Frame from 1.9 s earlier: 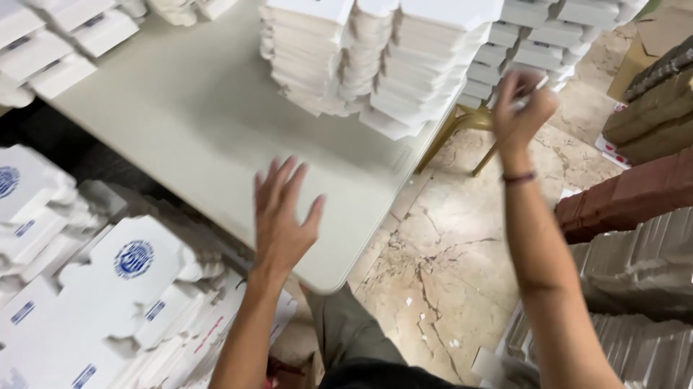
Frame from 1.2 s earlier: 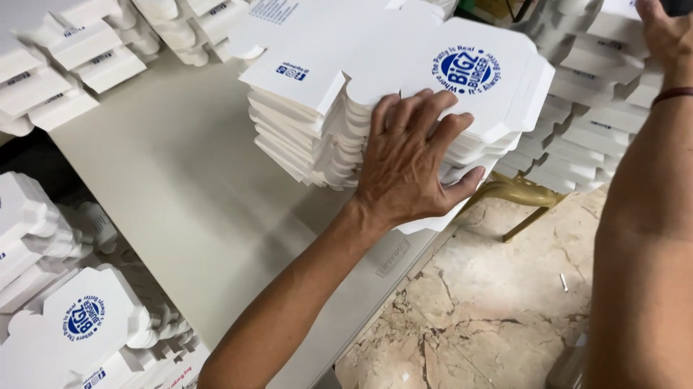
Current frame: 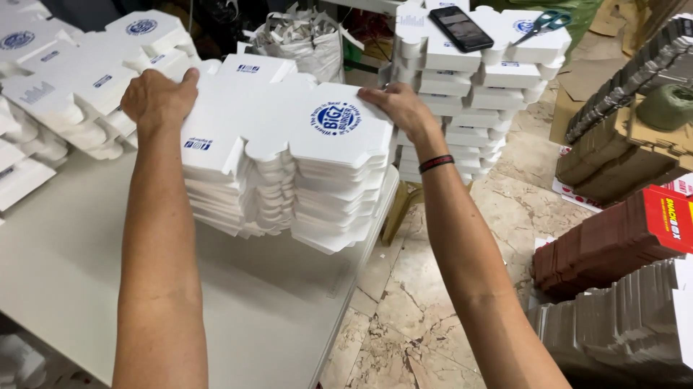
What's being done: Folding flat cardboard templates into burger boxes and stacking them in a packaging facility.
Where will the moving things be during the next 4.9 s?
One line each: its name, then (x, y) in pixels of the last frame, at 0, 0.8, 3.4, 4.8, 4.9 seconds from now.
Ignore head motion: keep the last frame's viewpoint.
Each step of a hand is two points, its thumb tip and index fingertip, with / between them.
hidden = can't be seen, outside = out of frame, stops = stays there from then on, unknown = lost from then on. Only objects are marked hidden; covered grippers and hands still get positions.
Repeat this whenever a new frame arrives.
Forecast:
thick bundle of white burger box templates: (271, 110) (265, 114) outside (225, 370) (217, 362)
left hand: (194, 70)/(161, 88) (192, 65)/(155, 75) outside outside outside
right hand: (359, 92)/(367, 101) (360, 93)/(373, 110) outside/(68, 328) (330, 327)/(323, 259) (330, 316)/(334, 251)

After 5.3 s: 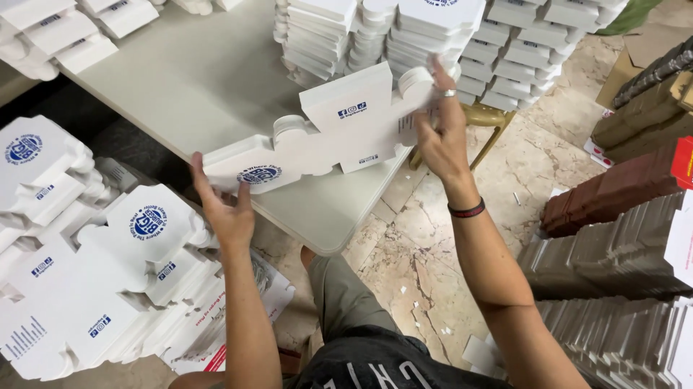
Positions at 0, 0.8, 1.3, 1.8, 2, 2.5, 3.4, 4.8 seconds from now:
thick bundle of white burger box templates: (330, 135) (332, 124) (313, 347) (262, 376) (270, 376) outside outside outside
left hand: (245, 182)/(196, 157) (273, 178)/(262, 183) (210, 365)/(230, 343) outside outside outside outside outside
right hand: (420, 113)/(434, 57) (400, 94)/(425, 75) (291, 238)/(268, 232) (191, 387)/(217, 342) outside/(216, 358) outside outside outside

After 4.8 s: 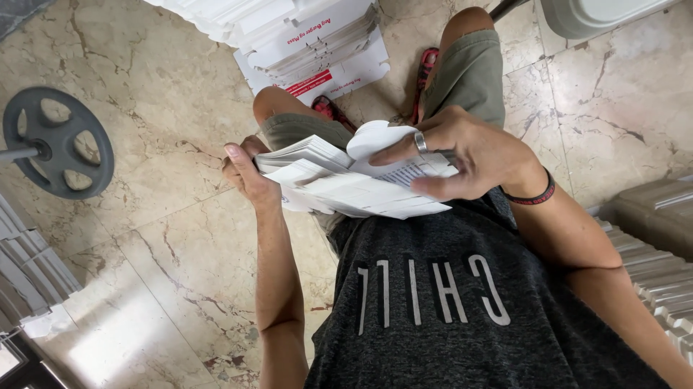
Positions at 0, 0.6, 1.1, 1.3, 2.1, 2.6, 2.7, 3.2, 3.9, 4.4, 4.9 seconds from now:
thick bundle of white burger box templates: (352, 178) (352, 177) (348, 177) (351, 176) (346, 169) (346, 159) (345, 158) (339, 151) (326, 147) stops
left hand: (228, 148)/(268, 167) (230, 145)/(258, 172) (231, 145)/(258, 171) (229, 146)/(259, 171) (235, 136)/(260, 165) (226, 126)/(258, 149) (224, 124)/(257, 148) (210, 115)/(248, 136) (209, 102)/(246, 122) (200, 114)/(240, 134) (212, 112)/(244, 129)
right hand: (410, 186)/(381, 169) (410, 197)/(376, 158) (404, 205)/(373, 164) (403, 202)/(373, 162) (394, 188)/(368, 145) (378, 161)/(357, 126) (377, 157)/(356, 124) (355, 140)/(337, 108) (337, 151)/(326, 106) (332, 154)/(315, 120) (351, 104)/(316, 105)

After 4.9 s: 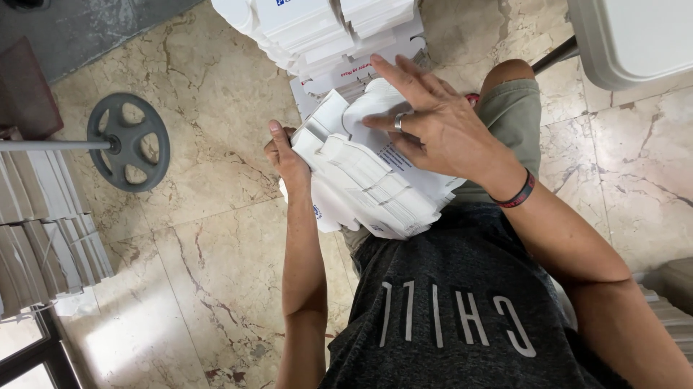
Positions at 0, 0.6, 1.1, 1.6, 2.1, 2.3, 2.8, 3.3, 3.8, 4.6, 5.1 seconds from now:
left hand: (273, 125)/(296, 144) (270, 133)/(280, 151) (275, 129)/(288, 146) (272, 134)/(281, 155) (274, 131)/(301, 148) (273, 133)/(298, 148) (273, 133)/(298, 155) (274, 132)/(300, 157) (275, 134)/(296, 156) (273, 133)/(298, 158) (276, 132)/(292, 164)
right hand: (397, 128)/(367, 125) (379, 176)/(363, 131) (394, 134)/(364, 133) (376, 184)/(360, 141) (381, 145)/(356, 141) (362, 192)/(352, 144) (373, 187)/(355, 146) (360, 186)/(350, 146) (368, 188)/(351, 150) (365, 195)/(347, 156) (369, 157)/(348, 158)

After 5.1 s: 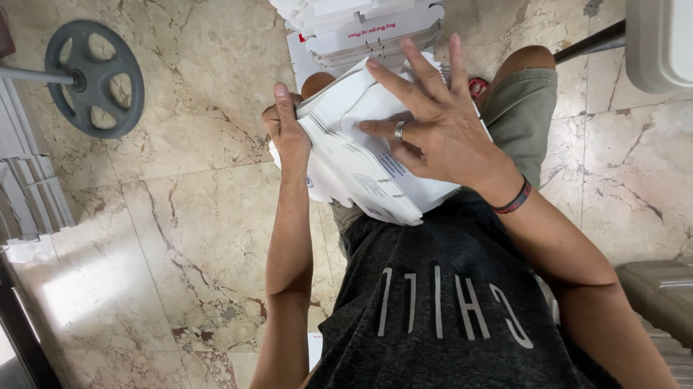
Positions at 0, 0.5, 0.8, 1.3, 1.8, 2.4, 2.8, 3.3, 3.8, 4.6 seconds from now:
left hand: (280, 89)/(294, 128) (279, 89)/(301, 124) (281, 89)/(306, 118) (282, 89)/(305, 120) (281, 90)/(296, 126) (279, 91)/(294, 129) (281, 92)/(301, 125) (281, 95)/(297, 132) (280, 99)/(295, 136) (279, 105)/(290, 142)
right hand: (385, 132)/(362, 130) (370, 172)/(362, 128) (373, 171)/(365, 129) (366, 131)/(366, 132) (365, 178)/(358, 132) (369, 178)/(354, 132) (365, 155)/(353, 137) (367, 189)/(354, 140) (367, 191)/(352, 144) (365, 189)/(350, 151)

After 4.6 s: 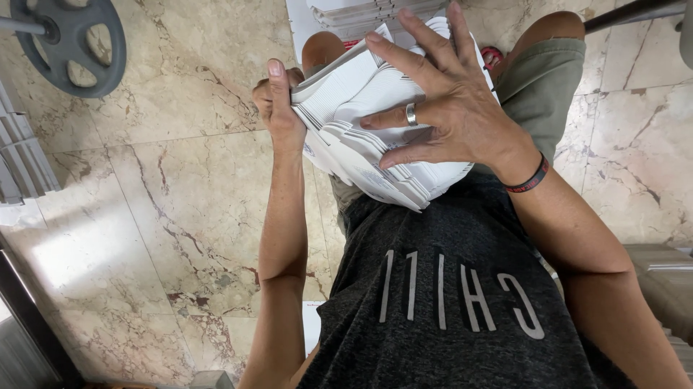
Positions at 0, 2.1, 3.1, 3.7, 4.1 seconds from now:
thick bundle of white burger box templates: (379, 121) outside stops

